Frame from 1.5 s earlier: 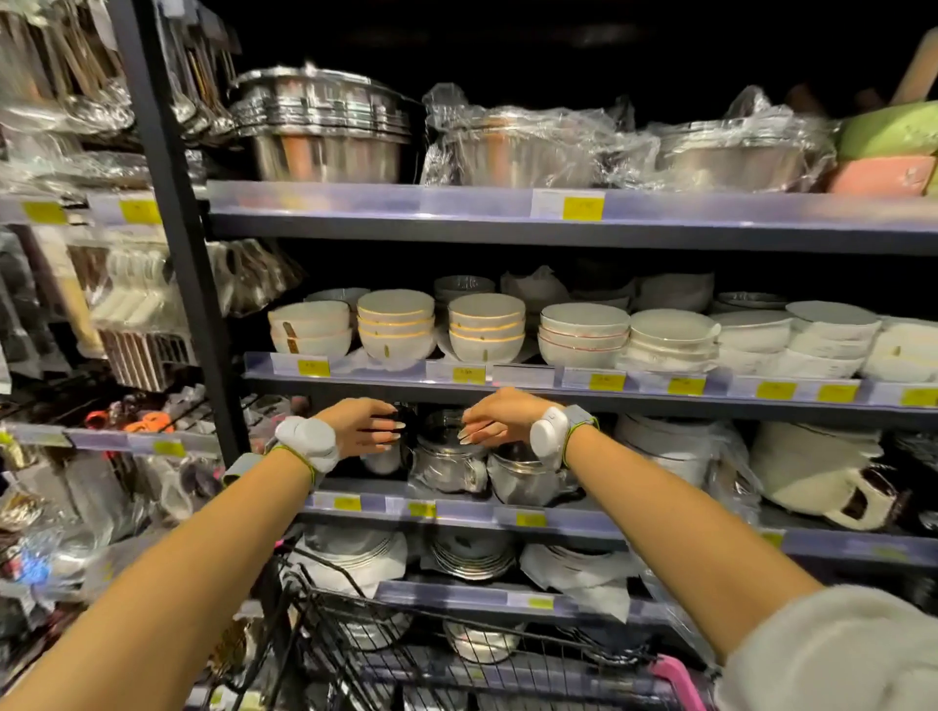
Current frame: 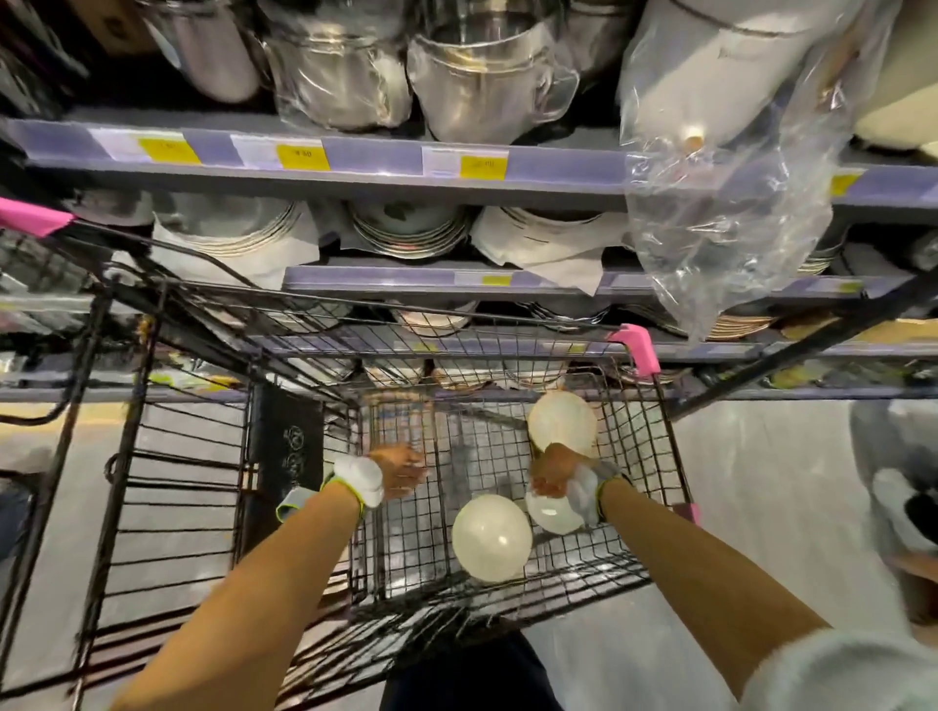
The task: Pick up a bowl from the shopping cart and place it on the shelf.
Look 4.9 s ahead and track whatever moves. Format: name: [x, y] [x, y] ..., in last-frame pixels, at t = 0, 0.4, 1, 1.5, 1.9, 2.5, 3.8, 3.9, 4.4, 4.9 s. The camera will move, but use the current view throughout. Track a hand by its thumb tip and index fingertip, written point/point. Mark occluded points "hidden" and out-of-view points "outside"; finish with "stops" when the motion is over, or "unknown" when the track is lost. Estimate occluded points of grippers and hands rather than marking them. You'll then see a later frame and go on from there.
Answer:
yellow-rimmed bowl with leaf pattern: [491, 537] [491, 537] [491, 536] [490, 538] [491, 522] [488, 460] outside outside hidden hidden
left hand: [415, 459]/[422, 471] [433, 507]/[439, 514] [466, 530]/[465, 532] [464, 534]/[463, 539] [468, 511]/[469, 522] [466, 402]/[475, 454] outside outside unknown
right hand: [535, 480]/[538, 480] [530, 515]/[531, 523] [520, 525]/[517, 521] [523, 528]/[526, 525] [520, 533]/[520, 540] [510, 442]/[505, 455] outside outside unknown

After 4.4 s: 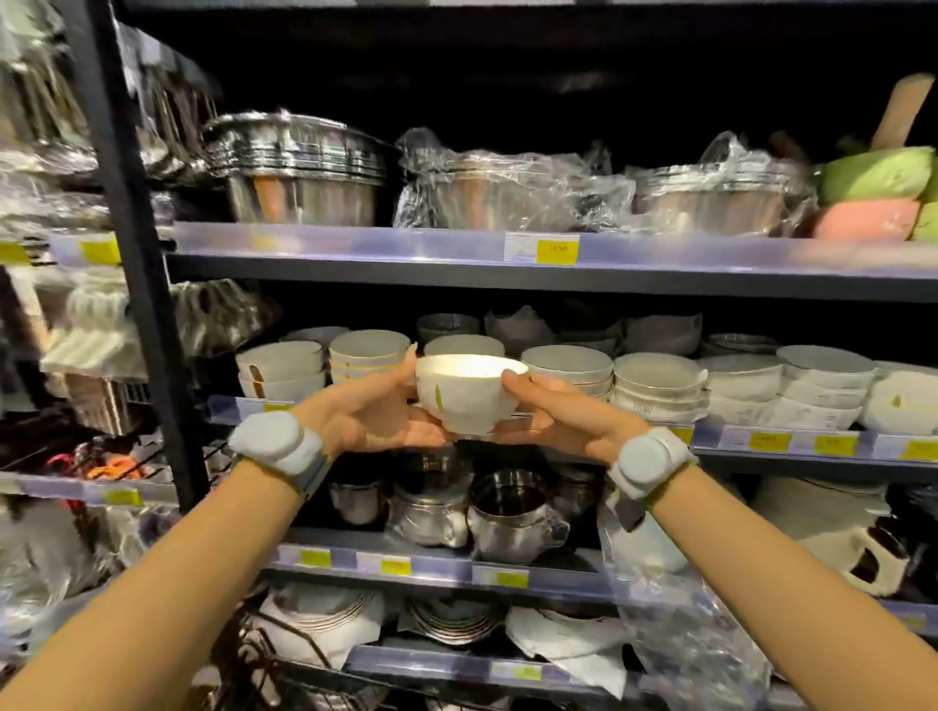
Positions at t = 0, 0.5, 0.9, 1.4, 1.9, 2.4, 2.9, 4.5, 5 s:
yellow-rimmed bowl with leaf pattern: [471, 391] [381, 324] [363, 321] [364, 329] [371, 340] stops
left hand: [421, 354]/[454, 390] [331, 294]/[362, 322] [313, 297]/[341, 309] [318, 313]/[340, 325] [325, 338]/[338, 344] [331, 335]/[349, 337] [327, 340]/[338, 349] outside outside
right hand: [499, 377]/[483, 382] [397, 316]/[395, 316] [371, 316]/[385, 313] [358, 323]/[380, 326] [361, 324]/[379, 330] [370, 328]/[392, 333] [395, 332]/[411, 328] outside outside

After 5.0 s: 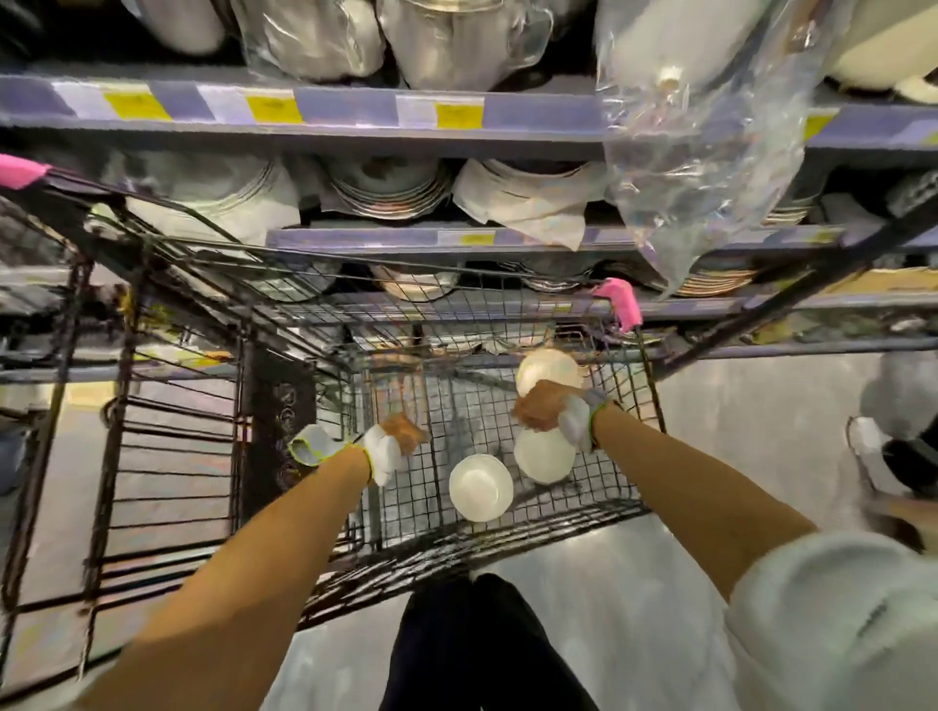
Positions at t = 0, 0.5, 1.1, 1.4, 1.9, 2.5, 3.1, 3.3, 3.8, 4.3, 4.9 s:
white bowl with black lettering: [481, 488] [481, 488] [485, 495] [483, 496] [479, 471] [471, 415] [487, 346] [508, 290] [573, 177] outside outside
left hand: [422, 436]/[413, 438] [448, 472]/[441, 481] [463, 487]/[461, 493] [455, 489]/[461, 486] [469, 457]/[463, 464] [453, 397]/[452, 400] [463, 305]/[464, 340] [477, 241]/[482, 287] [554, 74]/[548, 163] outside outside
right hand: [517, 420]/[532, 424] [500, 446]/[515, 458] [494, 473]/[497, 470] [498, 472]/[497, 473] [494, 449]/[500, 446] [498, 388]/[499, 406] [535, 313]/[531, 335] [570, 265]/[556, 294] [681, 100]/[640, 159] outside outside

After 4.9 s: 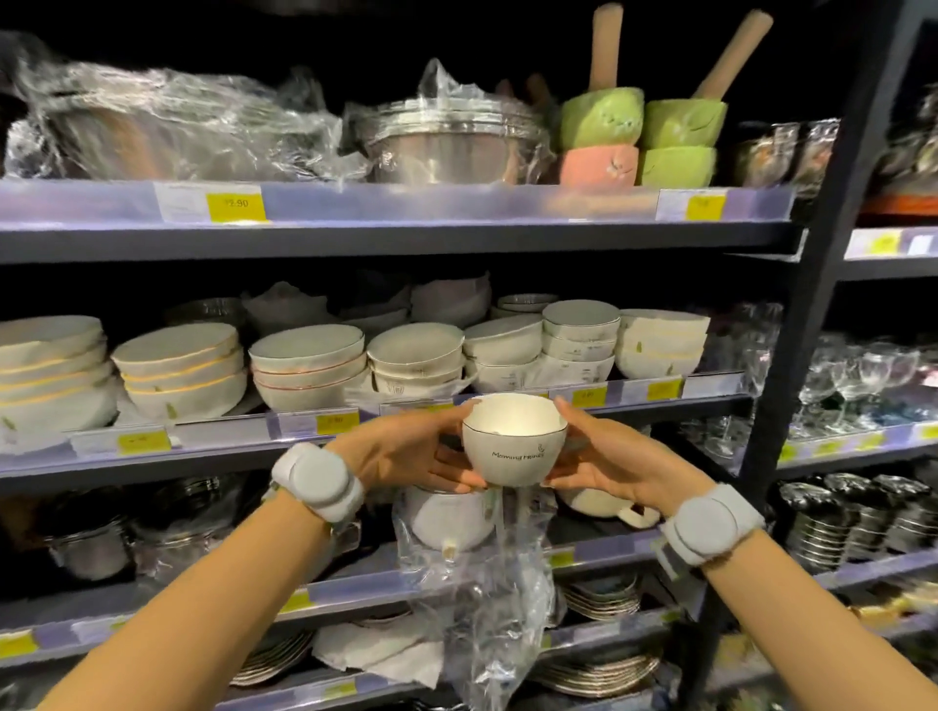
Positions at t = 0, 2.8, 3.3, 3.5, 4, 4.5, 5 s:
white bowl with black lettering: [514, 438] hidden [500, 330] stops

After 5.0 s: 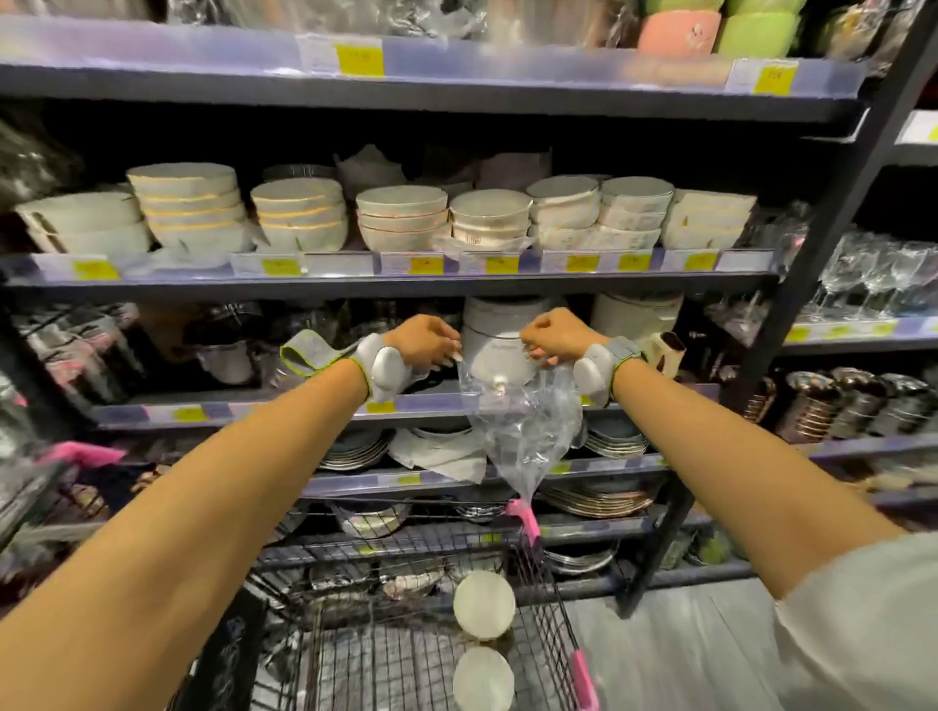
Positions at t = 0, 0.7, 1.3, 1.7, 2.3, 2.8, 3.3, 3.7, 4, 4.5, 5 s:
yellow-rimmed bowl with leaf pattern: [484, 604] [484, 604] [484, 604] [482, 597] [484, 605] [482, 608] [475, 562] [466, 534] [436, 487] [417, 394] [389, 296]
left hand: [455, 353]/[457, 355] [426, 539]/[427, 547] [437, 595]/[439, 600] [458, 604]/[454, 610] [468, 609]/[464, 620] [466, 612]/[463, 618] [462, 568]/[456, 583] [447, 509]/[454, 535] [411, 458]/[425, 478] [384, 356]/[406, 387] [343, 254]/[372, 282]
right hand: [521, 345]/[526, 353] [506, 521]/[514, 530] [504, 579]/[511, 580] [504, 591]/[513, 590] [507, 602]/[511, 607] [503, 605]/[507, 607] [490, 583]/[502, 569] [497, 539]/[495, 559] [460, 483]/[456, 492] [437, 376]/[430, 388] [421, 256]/[401, 278]

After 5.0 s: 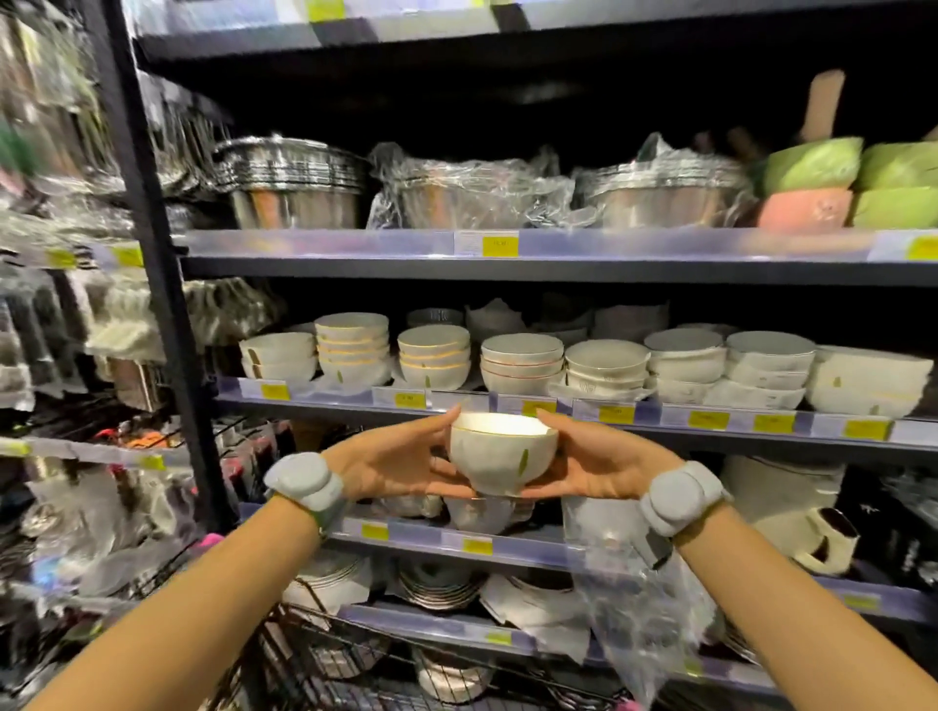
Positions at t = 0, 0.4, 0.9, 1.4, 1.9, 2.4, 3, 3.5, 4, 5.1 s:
yellow-rimmed bowl with leaf pattern: [503, 452] [448, 373] [428, 314] [435, 313] [438, 327] [440, 337] [436, 333] [434, 339] [434, 339] hidden
left hand: [467, 411]/[489, 434] [403, 336]/[436, 358] [377, 289]/[409, 312] [388, 288]/[413, 309] [395, 312]/[414, 328] [399, 320]/[412, 329] [401, 320]/[411, 332] [419, 361]/[413, 356] [458, 458]/[458, 454] outside
right hand: [536, 415]/[515, 431] [468, 346]/[457, 365] [424, 312]/[429, 307] [423, 314]/[447, 311] [425, 319]/[447, 326] [433, 321]/[463, 330] [437, 325]/[454, 331] [473, 371]/[479, 366] [522, 470]/[527, 466] outside

